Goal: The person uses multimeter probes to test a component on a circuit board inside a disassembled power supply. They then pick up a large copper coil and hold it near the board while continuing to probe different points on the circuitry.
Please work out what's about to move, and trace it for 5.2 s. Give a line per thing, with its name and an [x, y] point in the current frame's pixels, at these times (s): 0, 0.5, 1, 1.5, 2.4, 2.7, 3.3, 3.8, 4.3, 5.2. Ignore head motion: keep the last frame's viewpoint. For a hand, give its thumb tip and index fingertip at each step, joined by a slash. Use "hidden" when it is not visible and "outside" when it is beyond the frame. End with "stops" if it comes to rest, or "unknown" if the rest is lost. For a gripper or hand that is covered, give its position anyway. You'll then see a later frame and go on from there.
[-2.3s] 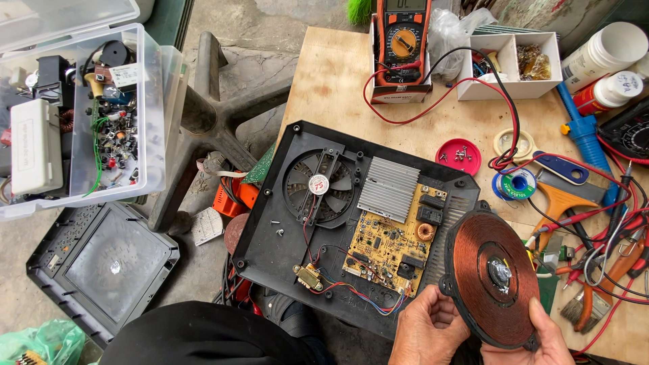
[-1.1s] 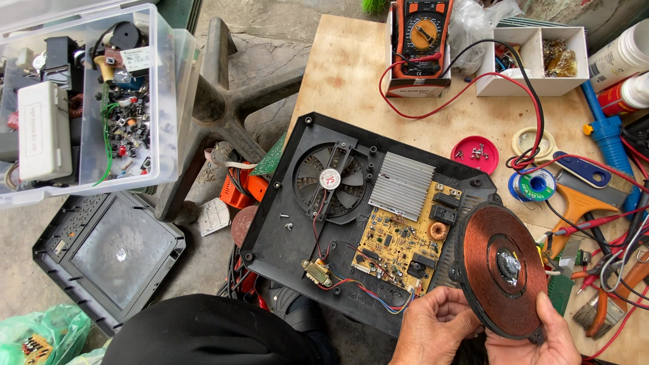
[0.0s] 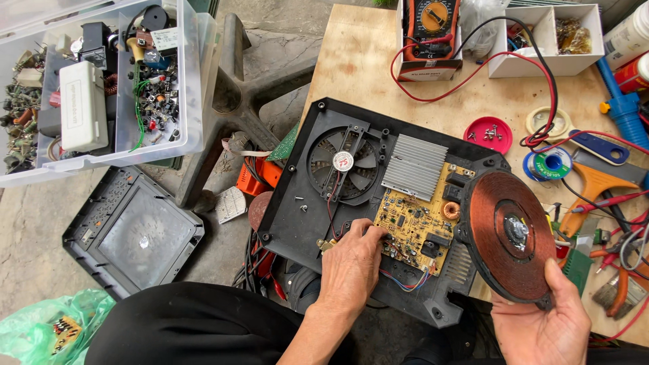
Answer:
round copper induction coil: [511, 236] [507, 237] [505, 235] [505, 236] [505, 232] [505, 232] [520, 247] [543, 262] [520, 270] [531, 261]
left hand: [380, 247]/[383, 237] [387, 262]/[387, 256] [384, 263]/[385, 256] [384, 260]/[385, 257] [385, 260]/[386, 254] [384, 260]/[386, 253] [386, 257]/[385, 254] [387, 270]/[388, 254] [397, 259]/[396, 255] [395, 259]/[394, 255]
right hand: [551, 268]/[538, 241] [549, 268]/[538, 239] [547, 264]/[537, 237] [546, 264]/[539, 238] [548, 264]/[541, 236] [549, 265]/[544, 238] [551, 272]/[537, 253] [559, 289]/[554, 301] [543, 290]/[543, 305] [556, 291]/[556, 309]

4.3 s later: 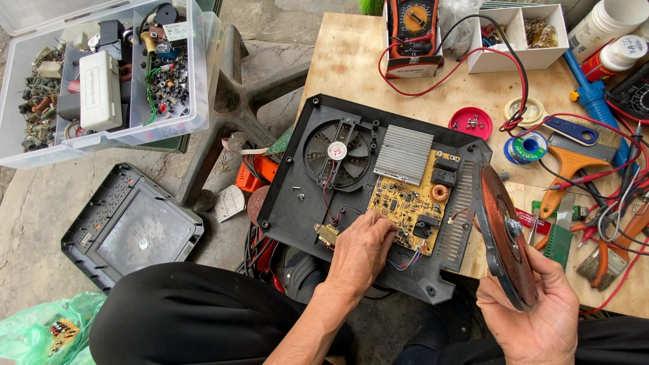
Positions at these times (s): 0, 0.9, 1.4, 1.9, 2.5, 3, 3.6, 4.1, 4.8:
round copper induction coil: [507, 237] [516, 229] [519, 233] [518, 237] [513, 236] [513, 221] [507, 219] [518, 224] [525, 229]
left hand: [394, 238]/[392, 234] [392, 238]/[391, 235] [399, 243]/[391, 235] [399, 246]/[399, 226] [393, 238]/[390, 219] [392, 245]/[385, 222] [393, 251]/[393, 244] [393, 259]/[397, 246] [393, 259]/[398, 248]
right hand: [529, 253]/[529, 267] [541, 253]/[541, 269] [555, 258]/[542, 238] [551, 259]/[526, 238] [545, 259]/[532, 240] [544, 247]/[526, 232] [537, 245]/[527, 237] [551, 259]/[544, 254] [561, 266]/[561, 270]

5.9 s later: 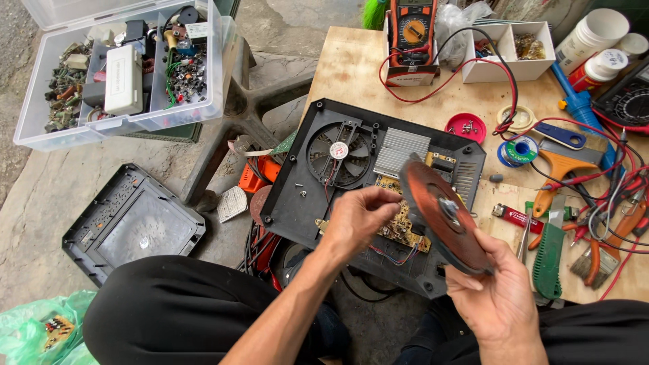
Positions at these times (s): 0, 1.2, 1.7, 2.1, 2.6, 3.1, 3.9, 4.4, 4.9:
round copper induction coil: [444, 216] [422, 212] [424, 213] [421, 218] [424, 216] [425, 215] [422, 218] [431, 213] [444, 211]
left hand: [401, 215]/[405, 210] [380, 227]/[379, 229] [376, 229]/[375, 228] [379, 234]/[391, 225] [377, 228]/[370, 227] [373, 225]/[371, 221] [377, 233]/[381, 229] [384, 208]/[383, 201] [328, 207]/[337, 197]
right hand: [478, 239]/[466, 225] [459, 234]/[459, 228] [463, 235]/[462, 228] [463, 237]/[463, 230] [464, 236]/[464, 227] [464, 235]/[464, 228] [462, 238]/[462, 231] [471, 235]/[471, 225] [483, 238]/[482, 227]

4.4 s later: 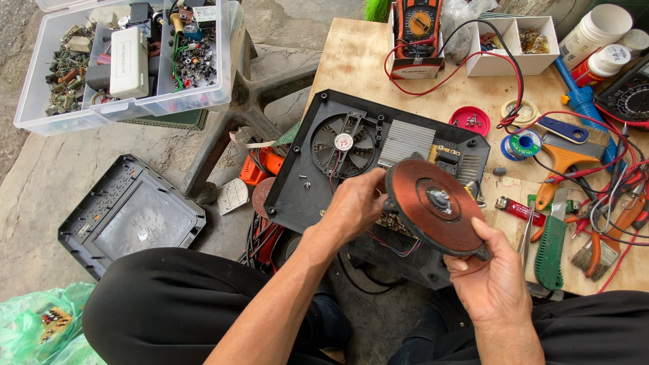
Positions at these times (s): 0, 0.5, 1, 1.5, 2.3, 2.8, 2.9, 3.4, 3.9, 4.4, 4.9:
round copper induction coil: [436, 206] [450, 204] [450, 205] [449, 205] [449, 206] [449, 206] [449, 206] [452, 208] stops
left hand: [389, 201]/[389, 194] [333, 199]/[342, 190] [350, 192]/[349, 198] [339, 173]/[327, 186] [347, 212]/[362, 209] [367, 216]/[358, 221] [366, 212]/[360, 219] [384, 235]/[384, 230] [380, 233]/[381, 226] [387, 225]/[383, 226] [375, 234]/[385, 214]
right hand: [476, 228]/[476, 218] [489, 231]/[487, 220] [488, 231]/[485, 220] [487, 230]/[484, 218] [488, 231]/[485, 217] [488, 231]/[485, 219] [488, 231]/[485, 218] [492, 233]/[489, 220] stops

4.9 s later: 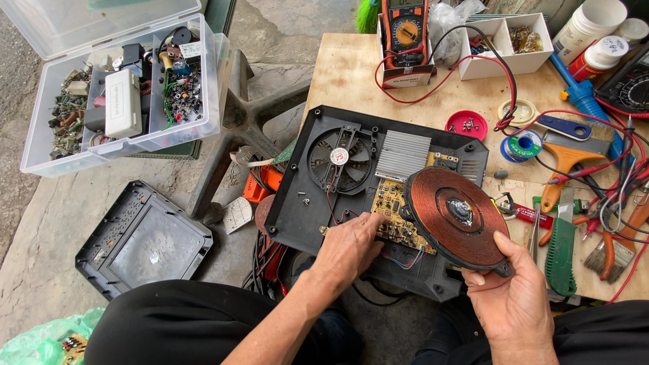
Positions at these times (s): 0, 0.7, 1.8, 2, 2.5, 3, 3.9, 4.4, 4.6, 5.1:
left hand: [377, 248]/[385, 227] [361, 240]/[361, 229] [368, 231]/[360, 239] [368, 231]/[364, 240] [380, 243]/[372, 247] [382, 250]/[382, 247] [361, 234]/[362, 237] [376, 253]/[364, 234] [382, 261]/[367, 227] [359, 225]/[358, 223]

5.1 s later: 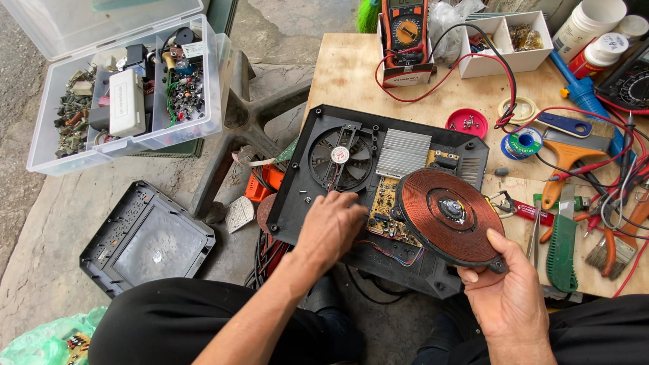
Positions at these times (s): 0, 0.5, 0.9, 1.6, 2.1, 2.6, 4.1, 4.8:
left hand: [360, 222]/[359, 221] [323, 218]/[323, 222] [333, 209]/[335, 216] [338, 225]/[337, 227] [340, 215]/[341, 219] [343, 220]/[343, 220] [366, 236]/[361, 235] [364, 229]/[357, 235]

